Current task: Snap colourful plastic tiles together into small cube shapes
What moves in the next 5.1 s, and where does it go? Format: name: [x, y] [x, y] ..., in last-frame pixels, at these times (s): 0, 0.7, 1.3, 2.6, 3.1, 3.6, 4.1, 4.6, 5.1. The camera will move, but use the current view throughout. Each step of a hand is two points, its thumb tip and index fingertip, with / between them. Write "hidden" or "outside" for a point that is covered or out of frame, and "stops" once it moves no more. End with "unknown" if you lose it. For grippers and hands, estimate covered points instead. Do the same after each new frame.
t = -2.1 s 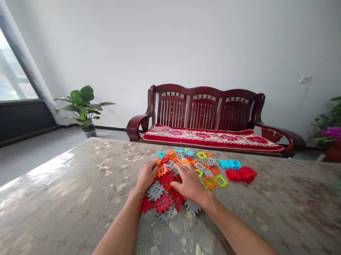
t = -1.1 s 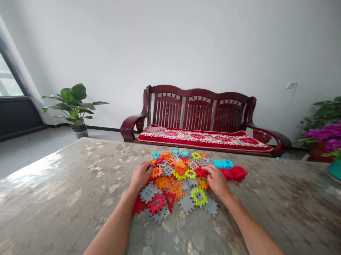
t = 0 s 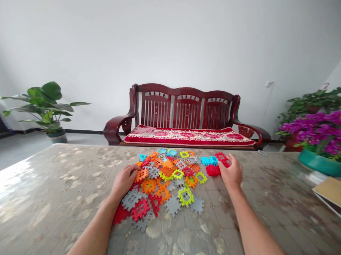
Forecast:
red plastic tile: [223, 159] [227, 166] [225, 166] hidden hidden hidden hidden hidden hidden
left hand: [136, 171]/[140, 171] [137, 171]/[140, 171] [137, 171]/[140, 171] [134, 171]/[138, 165] [127, 170]/[130, 164] [127, 170]/[131, 165] [128, 170]/[132, 164] [132, 170]/[136, 166] [132, 171]/[137, 168]
right hand: [220, 161]/[228, 153] [223, 167]/[234, 160] [221, 167]/[231, 160] [187, 180]/[184, 170] [190, 177]/[186, 172] [196, 172]/[192, 167] [195, 172]/[190, 167] [189, 170]/[185, 164] [164, 165]/[162, 160]

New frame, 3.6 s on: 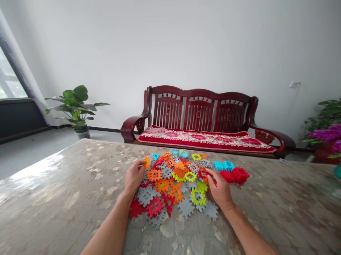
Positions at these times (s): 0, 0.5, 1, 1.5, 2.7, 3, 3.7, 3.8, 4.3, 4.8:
left hand: [142, 167]/[145, 163] [143, 167]/[146, 162] [146, 168]/[150, 165] [146, 169]/[151, 166] stops
right hand: [209, 176]/[205, 170] [208, 176]/[203, 170] [202, 173]/[197, 167] [176, 165]/[175, 160] [180, 155]/[179, 157] [181, 158]/[180, 158] [181, 158]/[177, 158] [182, 158]/[177, 159] [184, 161]/[178, 161] [186, 156]/[183, 157]

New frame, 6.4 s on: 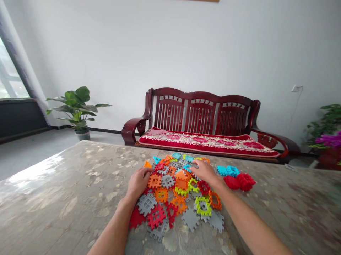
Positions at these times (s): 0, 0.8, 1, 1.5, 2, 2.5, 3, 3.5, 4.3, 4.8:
light blue plastic tile: [189, 161] [219, 159] [232, 161] [233, 168] stops
right hand: [192, 168]/[192, 163] [218, 160]/[223, 154] [231, 162]/[238, 159] [234, 167]/[240, 163] [233, 168]/[239, 164] [201, 173]/[199, 166] [182, 179]/[180, 164] [193, 188]/[183, 183] [197, 181]/[190, 177] [217, 192]/[210, 183]

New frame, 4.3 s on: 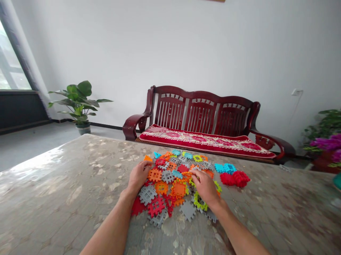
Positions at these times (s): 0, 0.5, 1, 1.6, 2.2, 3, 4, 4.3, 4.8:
red plastic tile: hidden hidden [206, 184] [203, 183] [210, 177] [213, 173] [243, 176] [243, 176] hidden
right hand: [195, 176]/[189, 172] [213, 187]/[207, 178] [217, 186]/[211, 175] [208, 186]/[203, 179] [214, 181]/[212, 174] [214, 179]/[219, 170] [244, 176]/[252, 172] [243, 176]/[252, 172] [225, 177]/[222, 171]

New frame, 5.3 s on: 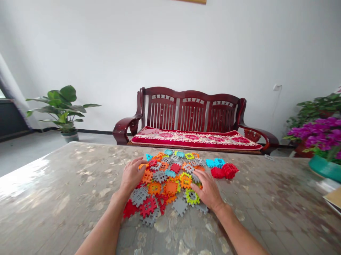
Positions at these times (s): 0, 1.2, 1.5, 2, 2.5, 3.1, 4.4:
pile of colourful plastic tiles: [168, 183] [171, 181] [170, 184] [173, 183] [174, 182] [173, 183] [176, 181]
left hand: [143, 166]/[147, 163] [162, 179]/[167, 170] [145, 215]/[147, 180] [148, 223]/[148, 188] [148, 214]/[150, 184] [168, 179]/[171, 163] [153, 168]/[151, 162]
right hand: [192, 184]/[192, 172] [177, 170]/[176, 163] [186, 166]/[187, 157] [155, 194]/[156, 190] [154, 195]/[153, 189] [170, 170]/[167, 167] [199, 176]/[196, 172]

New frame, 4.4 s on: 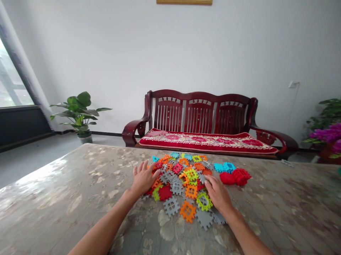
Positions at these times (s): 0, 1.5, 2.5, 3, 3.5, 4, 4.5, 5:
red plastic tile: hidden hidden [180, 167] [208, 177] [208, 178] [209, 177] [206, 178] [205, 178]
left hand: [159, 171]/[157, 165] [139, 166]/[142, 164] [147, 170]/[151, 168] stops
right hand: [207, 181]/[203, 177] [172, 155]/[172, 154] [181, 165]/[180, 164] [208, 175]/[204, 168] [205, 182]/[205, 169] [207, 181]/[205, 166] [207, 183]/[204, 171] [205, 184]/[203, 171]

